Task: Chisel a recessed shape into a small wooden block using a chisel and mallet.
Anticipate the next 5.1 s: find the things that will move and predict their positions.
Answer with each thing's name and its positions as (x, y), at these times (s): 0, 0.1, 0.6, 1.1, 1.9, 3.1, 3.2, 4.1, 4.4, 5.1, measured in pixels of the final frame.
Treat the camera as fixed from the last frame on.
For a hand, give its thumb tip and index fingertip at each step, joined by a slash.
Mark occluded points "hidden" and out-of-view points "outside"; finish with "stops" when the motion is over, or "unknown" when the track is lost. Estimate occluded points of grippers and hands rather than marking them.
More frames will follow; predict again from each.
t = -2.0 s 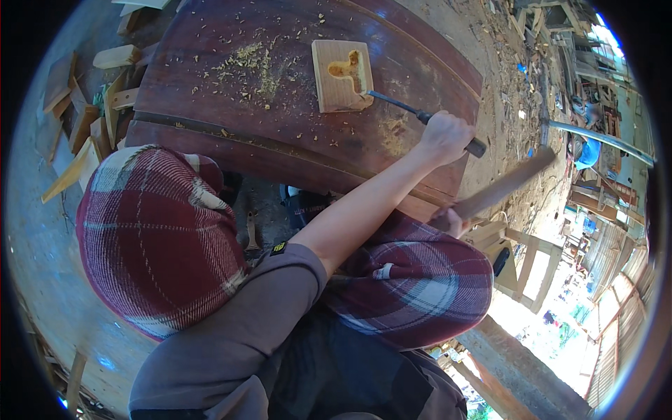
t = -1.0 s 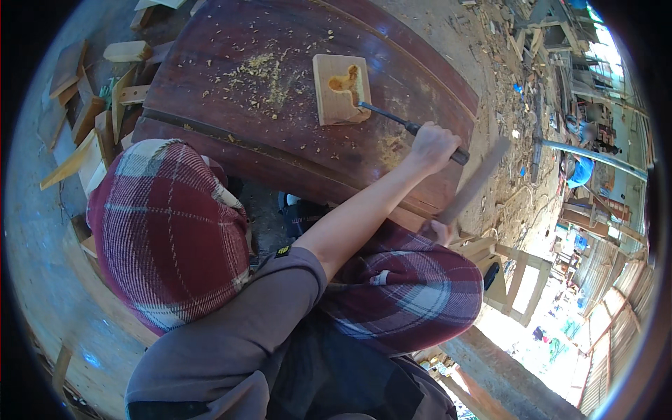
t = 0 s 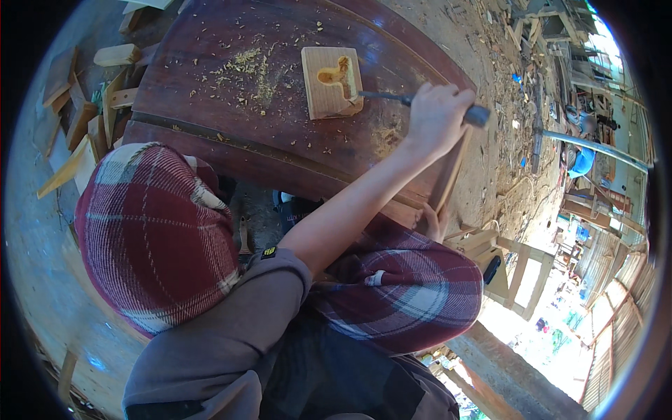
chisel with dark handle: (418, 103) (415, 92) (401, 99) (404, 121) (413, 129) (406, 120) (406, 120) (406, 117) (418, 122) (415, 119)
wooden stick mallet: (448, 173) (431, 172) (395, 165) (400, 176) (448, 176) (462, 171) stops
left hand: (471, 119)/(469, 111) (471, 104)/(466, 97) (454, 108)/(451, 98) (449, 150)/(454, 138) (454, 153)/(459, 146) (455, 136)/(456, 132) (453, 136)/(455, 132) (451, 130)/(450, 130) (463, 138)/(463, 137) (460, 132)/(460, 132)
right hand: (424, 206)/(427, 201) (410, 199)/(427, 187) (389, 212)/(411, 179) (390, 217)/(413, 186) (422, 213)/(447, 199) (445, 208)/(450, 201) (442, 206)/(450, 200) (435, 209)/(446, 196) (437, 210)/(448, 199) (438, 212)/(448, 201)

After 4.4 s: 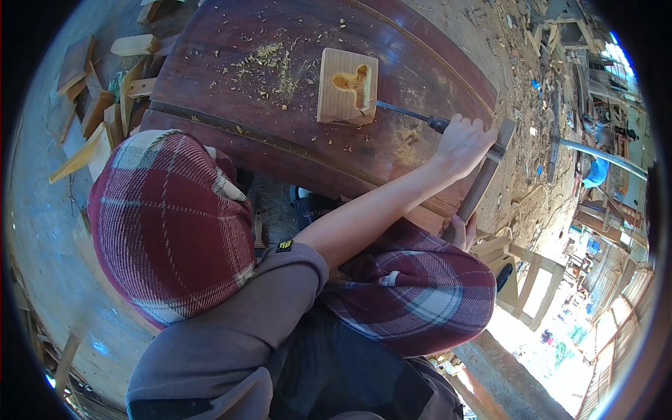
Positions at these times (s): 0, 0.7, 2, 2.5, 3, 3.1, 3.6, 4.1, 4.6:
chisel with dark handle: (439, 125) (436, 121) (437, 117) (436, 116) (426, 113) (430, 119) (423, 115) (430, 115) (431, 116)
wooden stick mallet: (483, 180) (484, 178) (481, 178) (480, 178) (480, 174) (495, 188) (476, 173) (488, 178) (488, 178)
left hand: (483, 143)/(483, 142) (480, 137)/(480, 137) (483, 133)/(483, 131) (482, 132)/(483, 130) (475, 127)/(478, 126) (473, 133)/(475, 133) (466, 130)/(466, 131) (470, 135)/(470, 137) (474, 134)/(473, 135)

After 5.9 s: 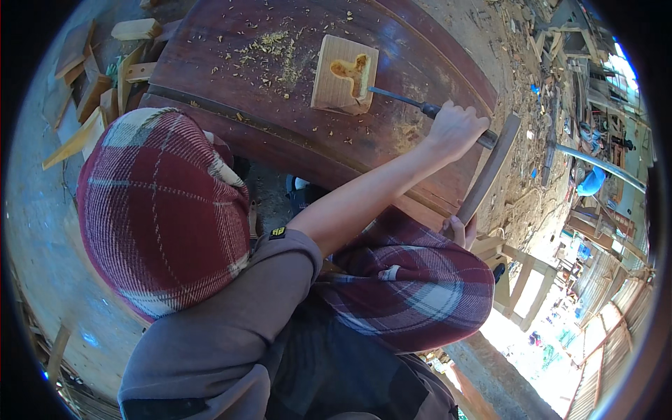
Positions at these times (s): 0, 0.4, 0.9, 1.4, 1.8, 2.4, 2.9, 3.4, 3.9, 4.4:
chisel with dark handle: (433, 111) (433, 111) (428, 112) (421, 108) (431, 104) (432, 102) (425, 104) (414, 92) (414, 97) (424, 90)
wooden stick mallet: (487, 175) (492, 180) (488, 184) (472, 172) (492, 180) (488, 174) (513, 191) (465, 163) (493, 177) (484, 173)
left hand: (476, 131)/(476, 131) (476, 129)/(478, 129) (470, 132)/(473, 132) (463, 127)/(465, 128) (475, 125)/(476, 124) (473, 127)/(478, 119) (464, 132)/(467, 127) (462, 114)/(462, 113) (453, 115)/(455, 116) (471, 110)/(472, 109)
right hand: (455, 216)/(463, 203) (456, 216)/(464, 202) (455, 215)/(465, 202) (445, 212)/(456, 200) (456, 213)/(464, 198) (453, 216)/(464, 202) (465, 216)/(478, 200) (446, 205)/(455, 196) (451, 206)/(459, 190) (452, 206)/(458, 192)

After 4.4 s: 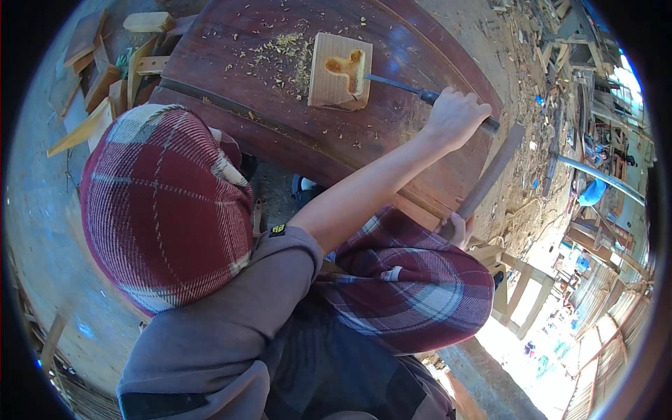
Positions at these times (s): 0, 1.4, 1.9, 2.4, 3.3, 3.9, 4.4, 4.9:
chisel with dark handle: (432, 98) (433, 91) (434, 92) (432, 90) (418, 91) (416, 88) (406, 84) (421, 75)
wooden stick mallet: (487, 182) (477, 174) (476, 173) (475, 168) (476, 168) (470, 165) (481, 172) (478, 171)
left hand: (476, 119)/(478, 118) (480, 107)/(483, 104) (482, 107)/(484, 105) (480, 104)/(482, 103) (466, 109)/(469, 105) (460, 105)/(462, 105) (449, 98)/(453, 96) (467, 92)/(473, 84)
right hand: (455, 213)/(460, 200) (446, 213)/(453, 199) (445, 214)/(451, 199) (445, 214)/(450, 199) (457, 209)/(467, 196) (458, 203)/(467, 192) (452, 200)/(458, 188) (449, 205)/(453, 192)

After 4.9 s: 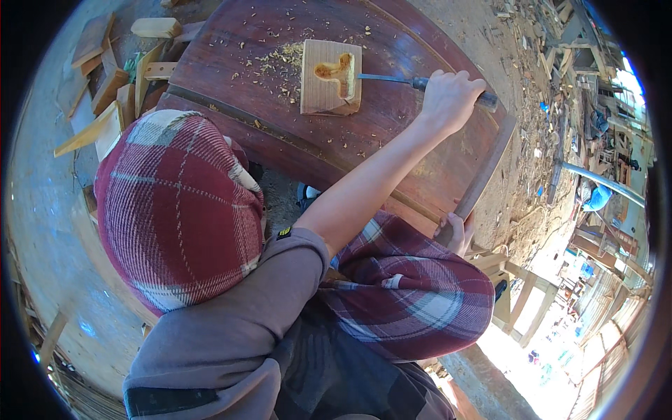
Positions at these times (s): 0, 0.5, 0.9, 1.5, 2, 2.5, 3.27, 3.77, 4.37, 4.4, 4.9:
chisel with dark handle: (425, 84) (424, 87) (425, 90) (417, 88) (401, 88) (401, 67) (422, 99) (431, 107) (429, 110) (428, 110) (432, 114)
wooden stick mallet: (482, 180) (480, 180) (483, 177) (509, 178) (467, 159) (471, 159) (419, 168) (419, 168) (418, 167) (419, 167) (501, 208)
small carved wooden block: (331, 78) (331, 78) (331, 78) (331, 78) (331, 78) (317, 73) (341, 88) (348, 90) (338, 86) stops
left hand: (471, 101)/(477, 92) (468, 105)/(474, 97) (466, 106)/(470, 103) (458, 99)/(460, 100) (444, 95)/(446, 97) (446, 68)/(447, 59) (472, 114)/(474, 101) (479, 133)/(486, 120) (477, 137)/(483, 126) (476, 136)/(483, 126) (477, 142)/(480, 134)
right hand: (453, 214)/(457, 201) (453, 214)/(457, 202) (470, 194)/(488, 182) (470, 185)/(474, 179) (447, 187)/(459, 173) (447, 193)/(456, 183) (412, 206)/(420, 184) (413, 207)/(420, 184) (414, 209)/(421, 185) (414, 209)/(422, 185) (467, 217)/(475, 204)

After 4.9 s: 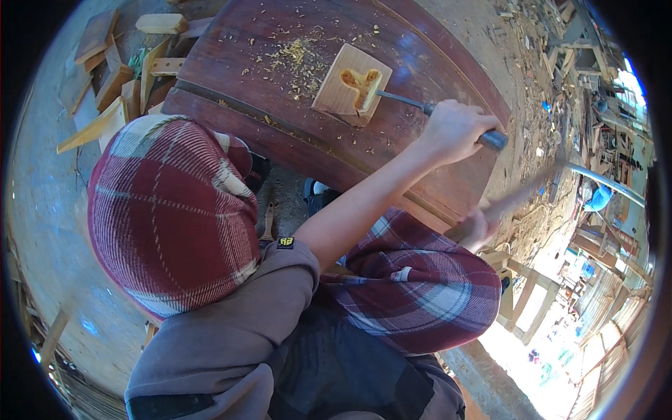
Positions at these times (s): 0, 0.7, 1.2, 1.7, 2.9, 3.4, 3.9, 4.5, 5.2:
chisel with dark handle: (438, 112) (439, 124) (421, 111) (432, 120) (426, 111) (419, 106) (408, 97) (426, 97) (424, 91)
wooden stick mallet: (504, 205) (511, 199) (515, 195) (506, 184) (474, 184) (492, 178) (467, 162) (474, 165) (502, 182)
left hand: (482, 140)/(484, 132) (474, 155)/(478, 152) (463, 139)/(470, 135) (470, 151)/(477, 149) (464, 140)/(468, 138) (453, 133)/(457, 133) (453, 121)/(456, 119) (467, 122)/(474, 121) (468, 120)/(473, 112)
right hand: (471, 214)/(479, 200) (463, 223)/(477, 212) (470, 217)/(480, 202) (464, 215)/(472, 200) (451, 209)/(459, 198) (458, 206)/(462, 196) (444, 203)/(447, 192) (447, 203)/(450, 193) (469, 211)/(474, 197)

